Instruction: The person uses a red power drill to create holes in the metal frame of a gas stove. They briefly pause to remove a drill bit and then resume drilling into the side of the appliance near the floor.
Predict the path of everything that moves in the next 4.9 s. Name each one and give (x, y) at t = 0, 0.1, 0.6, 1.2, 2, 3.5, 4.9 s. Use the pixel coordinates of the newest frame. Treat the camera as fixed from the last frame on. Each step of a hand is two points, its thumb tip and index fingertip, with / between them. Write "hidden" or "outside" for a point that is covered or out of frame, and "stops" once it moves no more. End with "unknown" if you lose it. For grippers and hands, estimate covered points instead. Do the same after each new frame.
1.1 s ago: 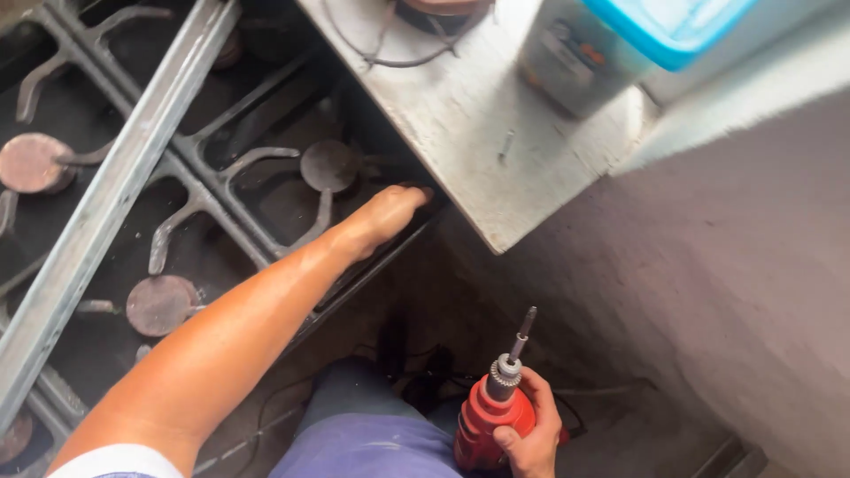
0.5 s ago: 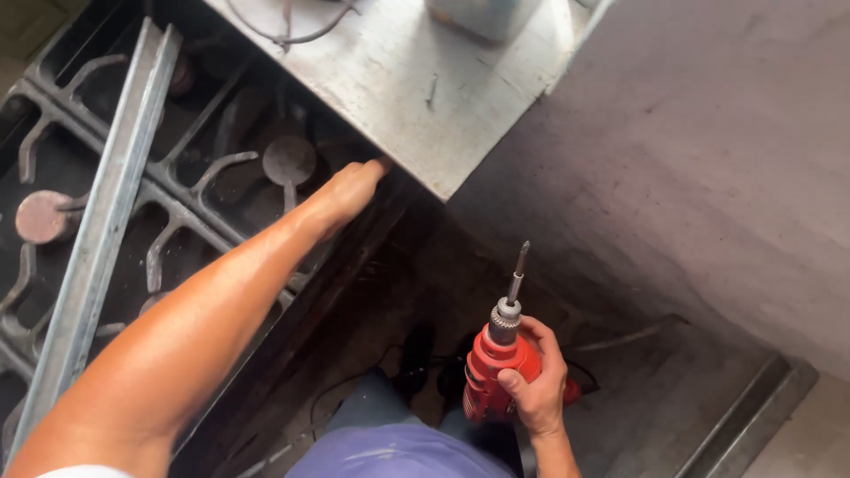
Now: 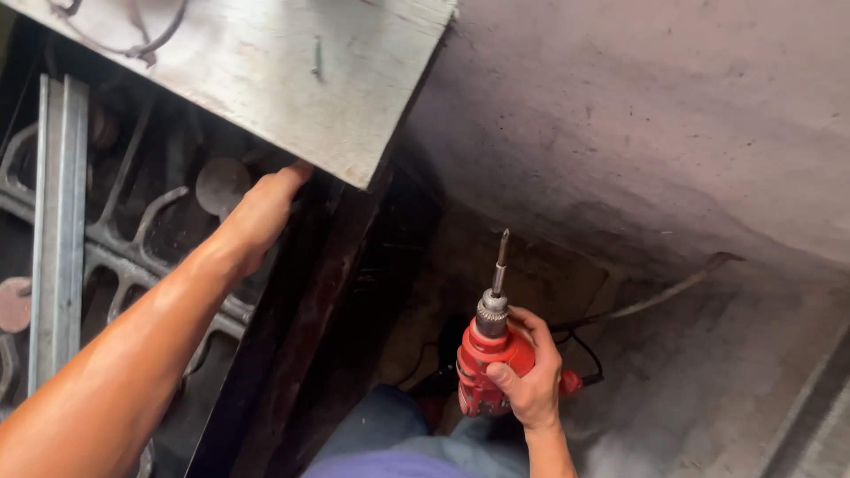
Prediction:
red power drill: (494, 361) (489, 358) (492, 358) (489, 357) (467, 369) (462, 366) (446, 354)
left hand: (312, 160)/(337, 183) (310, 162)/(337, 187) (308, 151)/(315, 183) (300, 176)/(316, 181) (287, 161)/(315, 185) (320, 177)/(336, 163) (305, 185)/(334, 186)
right hand: (492, 371)/(509, 311) (487, 368)/(503, 310) (493, 362)/(511, 317) (490, 361)/(508, 323) (465, 371)/(484, 333) (458, 369)/(473, 332) (452, 350)/(447, 323)

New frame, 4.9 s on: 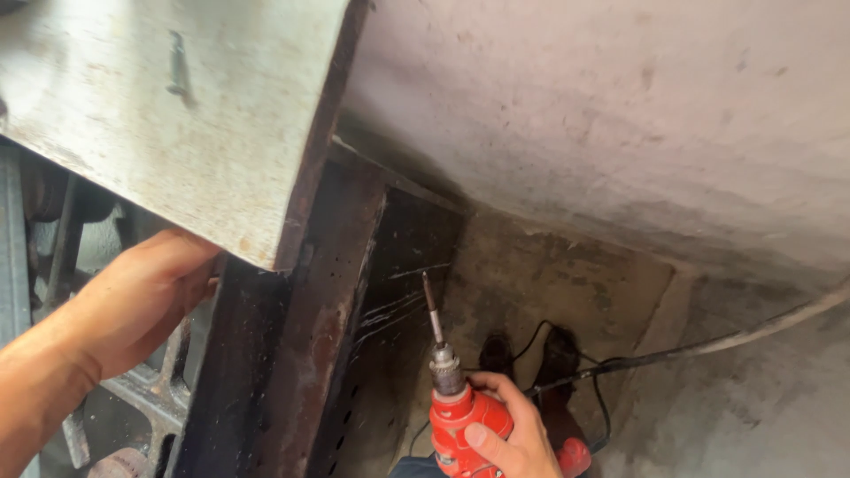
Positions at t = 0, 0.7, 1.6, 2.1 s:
red power drill: (466, 430) (459, 413) (438, 402) (447, 402)
left hand: (228, 249)/(280, 239) (243, 235)/(280, 253) (246, 244)/(276, 276) (246, 236)/(286, 255)
right hand: (470, 431)/(466, 381) (475, 406)/(448, 362) (436, 387)/(420, 353) (444, 381)/(424, 349)

